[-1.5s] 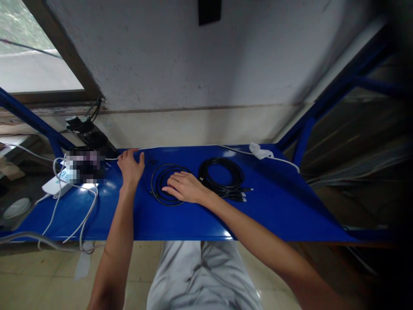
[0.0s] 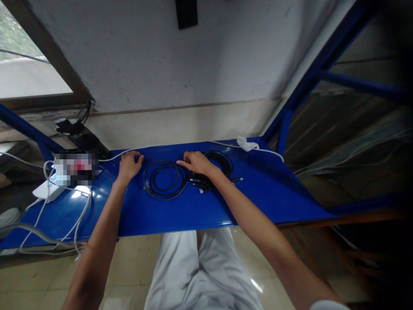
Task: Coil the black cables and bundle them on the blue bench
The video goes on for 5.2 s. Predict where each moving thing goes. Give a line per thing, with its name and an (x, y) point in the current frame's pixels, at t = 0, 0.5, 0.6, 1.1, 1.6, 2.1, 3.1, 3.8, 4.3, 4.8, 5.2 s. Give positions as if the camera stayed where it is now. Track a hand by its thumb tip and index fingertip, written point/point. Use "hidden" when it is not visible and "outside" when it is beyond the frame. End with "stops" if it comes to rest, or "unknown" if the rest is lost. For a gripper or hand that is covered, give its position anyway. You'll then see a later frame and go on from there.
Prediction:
coiled black cable: (166, 180) (166, 180) (166, 180) (166, 180) (166, 180) (167, 176) (174, 169) stops
small black twist tie: hidden hidden hidden hidden hidden hidden (138, 150) (146, 153) (143, 153) (156, 170) (152, 162)
left hand: (143, 156)/(142, 156) (148, 160)/(145, 158) (149, 161)/(147, 159) (147, 161)/(147, 162) (141, 156)/(141, 156) (137, 154)/(136, 153) (136, 149)/(135, 151) (147, 154)/(143, 153) (145, 153)/(143, 151) (159, 170)/(157, 170) (147, 164)/(146, 162)
right hand: (178, 162)/(186, 163) (190, 161)/(200, 164) (192, 157)/(201, 162) (189, 157)/(196, 161) (178, 169)/(180, 162) (168, 199)/(171, 188) (169, 191)/(175, 183) stops

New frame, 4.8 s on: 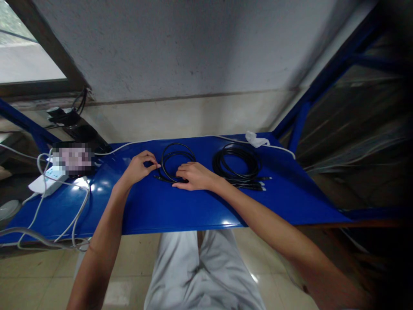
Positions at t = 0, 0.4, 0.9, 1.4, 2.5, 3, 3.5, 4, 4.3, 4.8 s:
small black twist tie: (158, 165) (154, 157) (148, 146) (173, 162) (177, 161) (179, 156) (179, 158) (179, 157) (180, 154) (190, 144)
left hand: (161, 165)/(158, 165) (148, 159)/(147, 157) (149, 148)/(147, 145) (173, 164)/(172, 163) (110, 155)/(108, 159) (128, 140)/(131, 146) (163, 147)/(163, 147) (172, 157)/(176, 155) (193, 201)/(188, 183) (188, 176)/(191, 168)
right hand: (175, 186)/(180, 180) (174, 187)/(181, 180) (172, 178)/(172, 166) (172, 169)/(171, 164) (176, 163)/(178, 164) (178, 158)/(181, 161) (179, 160)/(182, 157) (181, 157)/(183, 157) (184, 152)/(185, 153) (194, 143)/(194, 145)

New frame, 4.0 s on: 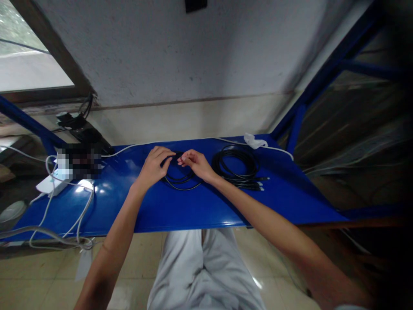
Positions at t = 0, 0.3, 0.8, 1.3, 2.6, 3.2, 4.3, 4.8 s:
coiled black cable: (181, 171) (179, 170) (177, 163) (176, 161) (175, 147) stops
small black twist tie: (179, 158) (180, 155) (190, 146) (189, 146) (185, 150) stops
left hand: (173, 158)/(177, 156) (192, 200)/(188, 183) (188, 176)/(191, 169) (191, 178)/(190, 169) (186, 152)/(186, 151) (184, 149)/(185, 150) stops
right hand: (181, 157)/(183, 158) (184, 153)/(185, 155) (194, 144)/(194, 146) (193, 145)/(193, 147) (184, 153)/(186, 154) stops

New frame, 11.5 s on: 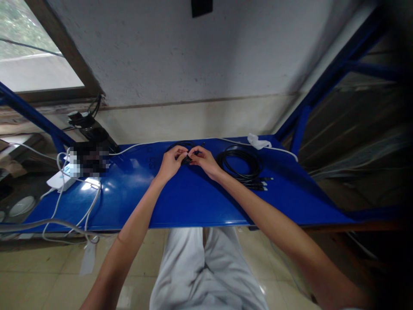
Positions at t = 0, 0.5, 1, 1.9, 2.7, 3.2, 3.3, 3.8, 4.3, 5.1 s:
coiled black cable: (182, 152) (182, 152) (181, 152) (180, 155) (179, 159) (179, 159) (180, 159) (180, 160) (182, 161) (185, 169)
small black twist tie: (188, 154) (188, 154) (187, 154) (185, 156) (188, 166) (187, 165) (187, 165) (187, 166) (187, 168) hidden
left hand: (187, 153)/(188, 151) (188, 154)/(189, 151) (186, 153)/(188, 155) (185, 154)/(184, 158) (187, 165)/(185, 168) (186, 165)/(185, 168) (186, 165)/(185, 168) (186, 165)/(187, 167) (186, 169)/(188, 172) (165, 147)/(166, 146)
right hand: (188, 154)/(190, 154) (188, 154)/(190, 154) (188, 154)/(189, 153) (184, 156)/(185, 156) (189, 168)/(190, 169) (190, 166)/(188, 169) (190, 166)/(189, 169) (190, 165)/(188, 166) (190, 169)/(190, 168) (185, 170)/(191, 175)

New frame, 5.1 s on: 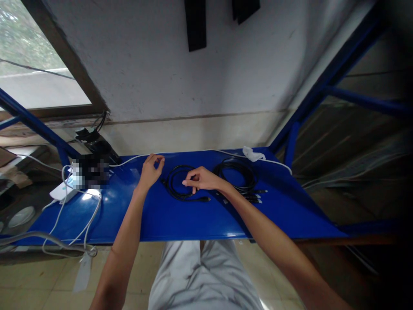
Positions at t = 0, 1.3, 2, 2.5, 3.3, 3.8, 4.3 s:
coiled black cable: (183, 183) (183, 185) (183, 185) (185, 192) stops
left hand: (164, 159)/(165, 159) (150, 168)/(148, 169) (185, 163)/(186, 164) (185, 167)/(188, 168) (184, 164)/(185, 164) (187, 169)/(187, 168) (186, 177)/(187, 175)
right hand: (182, 183)/(189, 187) (190, 166)/(188, 159) (188, 177)/(184, 176) (185, 176)/(186, 175) (189, 164)/(191, 165) stops

